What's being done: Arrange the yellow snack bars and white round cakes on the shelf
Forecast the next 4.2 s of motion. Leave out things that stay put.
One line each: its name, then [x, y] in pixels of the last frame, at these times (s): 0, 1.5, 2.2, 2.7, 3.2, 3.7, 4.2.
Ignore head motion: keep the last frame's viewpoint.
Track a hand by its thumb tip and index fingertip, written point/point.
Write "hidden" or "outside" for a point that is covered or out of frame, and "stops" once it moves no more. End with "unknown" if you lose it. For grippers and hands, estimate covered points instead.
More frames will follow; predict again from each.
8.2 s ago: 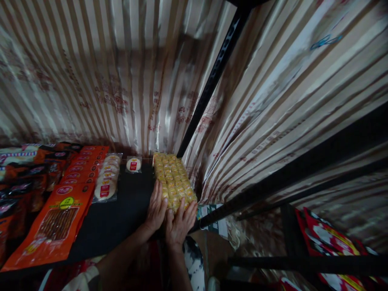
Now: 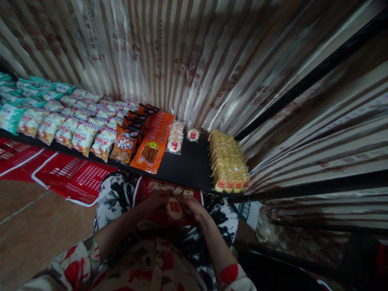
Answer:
white round cake in clear wrapper with red label: [175, 209] [178, 185] [188, 174] [193, 163] [197, 153] [197, 143] [196, 138]
left hand: [172, 201]/[174, 200] [178, 186]/[177, 186] [185, 175]/[183, 172] [184, 164]/[187, 161] [190, 158]/[191, 152] [194, 149]/[194, 145] [193, 144]/[194, 141]
right hand: [177, 198]/[183, 204] [190, 180]/[191, 175] [193, 174]/[192, 172] [198, 164]/[198, 163] [202, 154]/[202, 153] [202, 145]/[202, 144] [202, 140]/[201, 139]

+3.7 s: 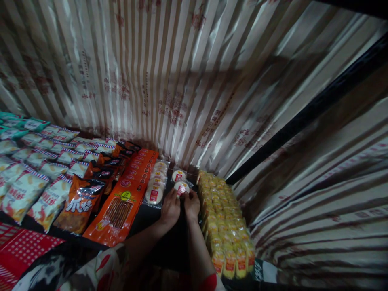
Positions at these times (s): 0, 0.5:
white round cake in clear wrapper with red label: [181, 189] [180, 181]

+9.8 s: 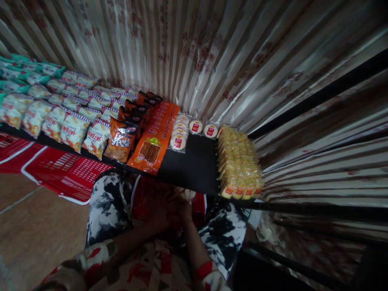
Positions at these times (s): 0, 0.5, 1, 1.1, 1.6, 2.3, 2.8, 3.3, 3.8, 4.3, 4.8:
white round cake in clear wrapper with red label: hidden [170, 199] [168, 199] [168, 199] [170, 201] [174, 192] [187, 188] [197, 179] [205, 164] [208, 151] [213, 143]
left hand: [174, 216]/[180, 202] [166, 227]/[174, 219] [160, 219]/[170, 212] [158, 218]/[168, 212] [160, 209]/[167, 205] [166, 199]/[175, 190] [183, 193]/[187, 183] [188, 178]/[188, 164] [193, 171]/[196, 160] [199, 158]/[201, 151] [205, 150]/[207, 142]
right hand: [177, 203]/[175, 204] [178, 203]/[179, 199] [174, 206]/[176, 206] [172, 209]/[175, 210] [168, 215]/[174, 215] [170, 210]/[171, 210] [193, 194]/[192, 189] [203, 182]/[201, 178] [211, 166]/[209, 165] [211, 157]/[214, 154] [209, 152]/[219, 145]

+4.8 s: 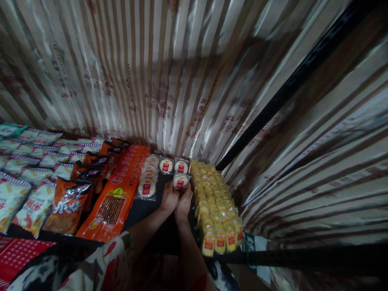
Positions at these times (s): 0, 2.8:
white round cake in clear wrapper with red label: [181, 182] [181, 172]
left hand: [175, 192]/[176, 182] [174, 197]/[180, 193]
right hand: [179, 193]/[188, 183] [177, 194]/[176, 185]

